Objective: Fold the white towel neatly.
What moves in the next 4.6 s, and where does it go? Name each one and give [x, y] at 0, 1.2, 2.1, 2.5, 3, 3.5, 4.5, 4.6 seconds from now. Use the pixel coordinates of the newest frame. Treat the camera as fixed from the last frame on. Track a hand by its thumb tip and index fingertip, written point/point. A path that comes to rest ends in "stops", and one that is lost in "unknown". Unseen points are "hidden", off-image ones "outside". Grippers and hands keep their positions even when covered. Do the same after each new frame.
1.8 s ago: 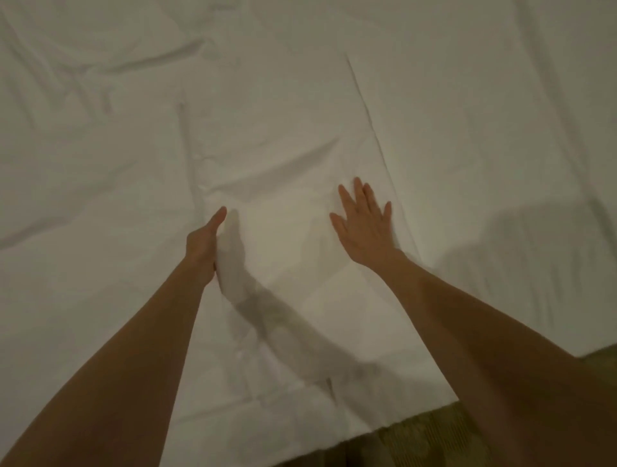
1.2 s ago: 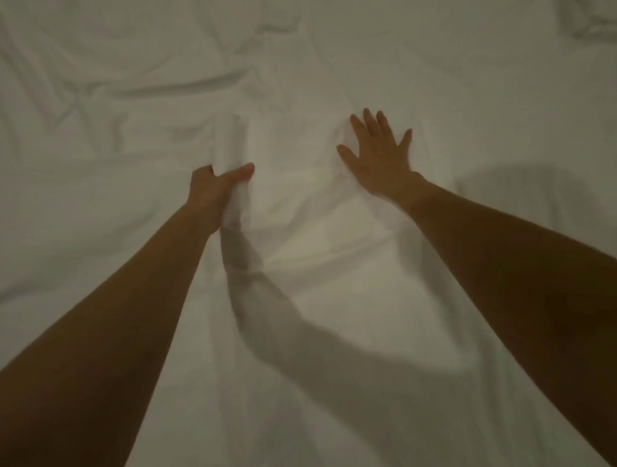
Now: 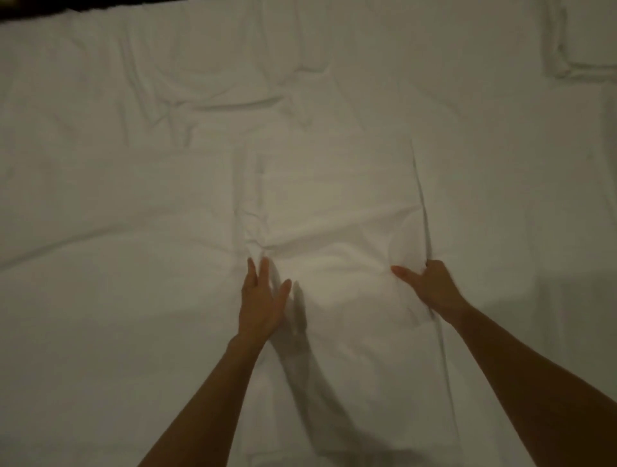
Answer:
white towel: [270, 289] [145, 309] [175, 308] [183, 303] [189, 298] [212, 272] [215, 282] [219, 290]
left hand: [288, 279]/[265, 256] [152, 239]/[197, 250] [158, 409]/[171, 397] [169, 359]/[166, 346] [175, 242]/[178, 249] [188, 169]/[188, 175] [204, 245]/[187, 223] [206, 247]/[190, 227]
right hand: [393, 268]/[406, 268] [171, 262]/[174, 242] [236, 436]/[235, 459] [263, 402]/[263, 408] [254, 259]/[275, 232] [273, 166]/[289, 145] [274, 253]/[297, 241] [282, 254]/[299, 240]

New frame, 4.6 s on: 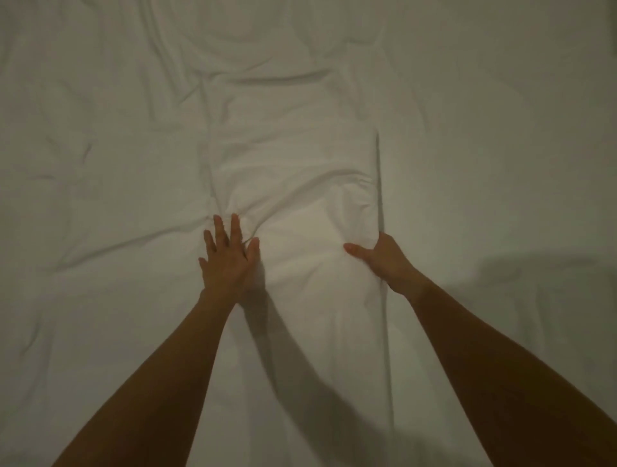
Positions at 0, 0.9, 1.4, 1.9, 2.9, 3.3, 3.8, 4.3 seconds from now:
white towel: [270, 284] [310, 296] [219, 306] [207, 284] [206, 295] [215, 290] [227, 276] [235, 260]
left hand: [253, 237]/[232, 214] [290, 264]/[295, 252] [136, 240]/[193, 255] [149, 286]/[159, 273] [126, 462]/[139, 429] [131, 453]/[142, 418] [161, 264]/[166, 272] [184, 176]/[184, 189]
right hand: [342, 245]/[353, 230] [377, 210]/[384, 186] [143, 244]/[180, 239] [202, 288]/[211, 296] [246, 391]/[260, 385] [244, 392]/[274, 389] [282, 268]/[296, 286] [287, 176]/[307, 198]

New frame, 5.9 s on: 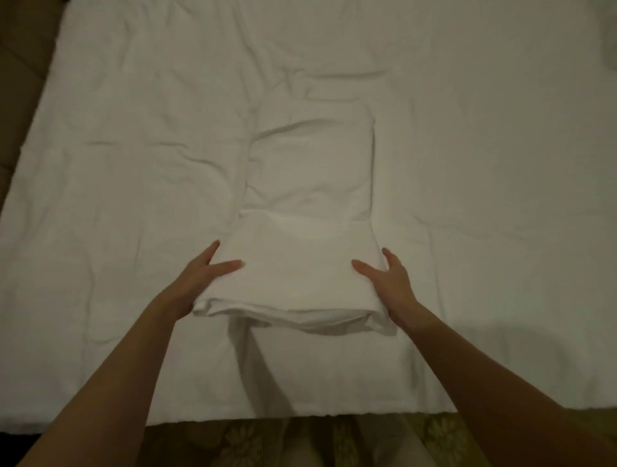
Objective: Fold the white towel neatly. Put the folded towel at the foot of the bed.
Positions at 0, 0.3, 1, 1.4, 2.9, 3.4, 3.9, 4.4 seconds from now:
white towel: [304, 221] [303, 166] [310, 149] [308, 160] [275, 65] hidden hidden hidden
left hand: [242, 264]/[231, 244] [202, 137]/[244, 156] [303, 127]/[285, 105] [299, 140]/[293, 117] [186, 14]/[188, 46] unknown
right hand: [354, 261]/[377, 249] [378, 170]/[367, 176] [330, 117]/[344, 104] [319, 134]/[329, 114] [353, 39]/[358, 52] unknown

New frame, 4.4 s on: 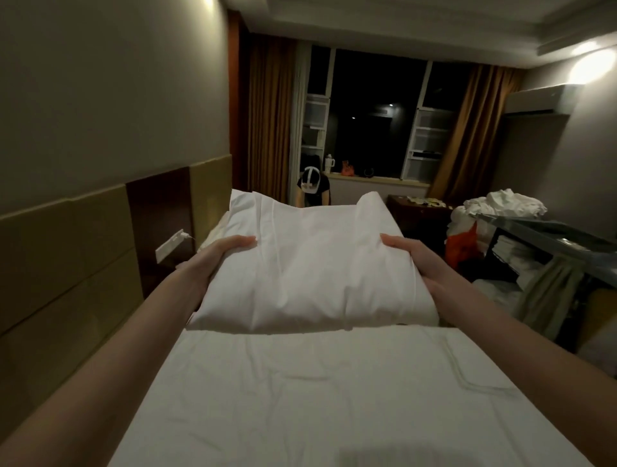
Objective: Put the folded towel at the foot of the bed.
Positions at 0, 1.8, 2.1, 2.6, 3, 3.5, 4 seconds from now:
white towel: [313, 268] outside outside outside outside outside outside
left hand: [262, 242]/[249, 244] outside outside outside outside outside outside
right hand: [375, 240]/[367, 247] outside outside outside outside outside outside

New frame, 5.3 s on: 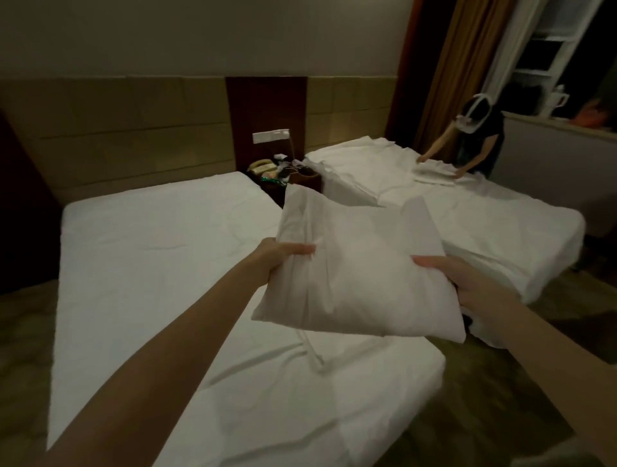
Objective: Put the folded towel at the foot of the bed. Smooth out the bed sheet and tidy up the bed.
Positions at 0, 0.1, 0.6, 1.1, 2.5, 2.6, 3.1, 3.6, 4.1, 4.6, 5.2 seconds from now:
white towel: [359, 268] [356, 262] [365, 250] [340, 296] hidden hidden hidden hidden hidden hidden hidden
left hand: [320, 248]/[299, 249] [325, 241]/[304, 244] [347, 220]/[329, 225] [335, 270]/[320, 276] [320, 277]/[305, 273] [317, 266]/[303, 262] [273, 231]/[262, 236] [231, 261]/[217, 269] [127, 376]/[119, 393] outside outside
right hand: [407, 258]/[404, 257] [406, 250]/[403, 249] [407, 220]/[407, 221] [373, 256]/[373, 256] [348, 264]/[340, 256] [342, 255]/[335, 248] [306, 224]/[298, 215] [268, 279]/[260, 270] [178, 363]/[166, 347] outside outside

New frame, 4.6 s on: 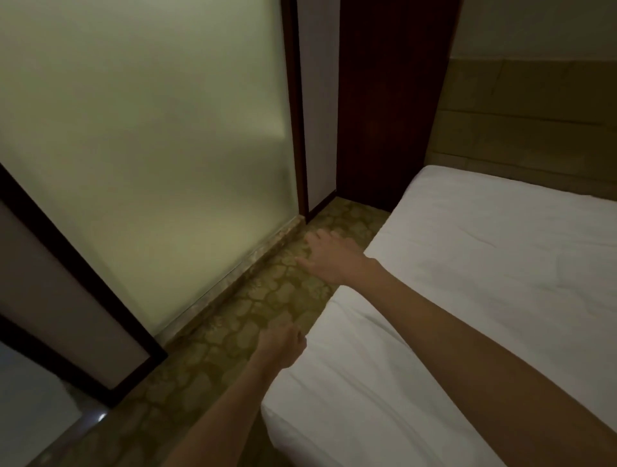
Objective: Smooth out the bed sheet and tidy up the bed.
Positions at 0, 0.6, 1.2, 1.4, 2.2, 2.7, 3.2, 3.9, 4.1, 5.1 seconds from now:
white bed sheet: [492, 299] [492, 299] [492, 299] [492, 299] [492, 299] [359, 346] [347, 333] [362, 329] [363, 334] [370, 338]
left hand: [299, 335]/[292, 347] [258, 204]/[256, 205] [267, 233]/[271, 231] [275, 224]/[279, 221] [273, 354]/[276, 349] [272, 358]/[266, 359] [276, 362]/[271, 377] [308, 346]/[303, 333] [306, 361]/[304, 346] [298, 336]/[291, 336]
right hand: [293, 253]/[304, 236] [287, 242]/[301, 239] [265, 206]/[281, 201] [272, 259]/[283, 253] [266, 383]/[271, 376] [273, 369]/[274, 371] [280, 351]/[280, 350] [299, 319]/[303, 331] [296, 338]/[301, 345] [316, 344]/[317, 346]

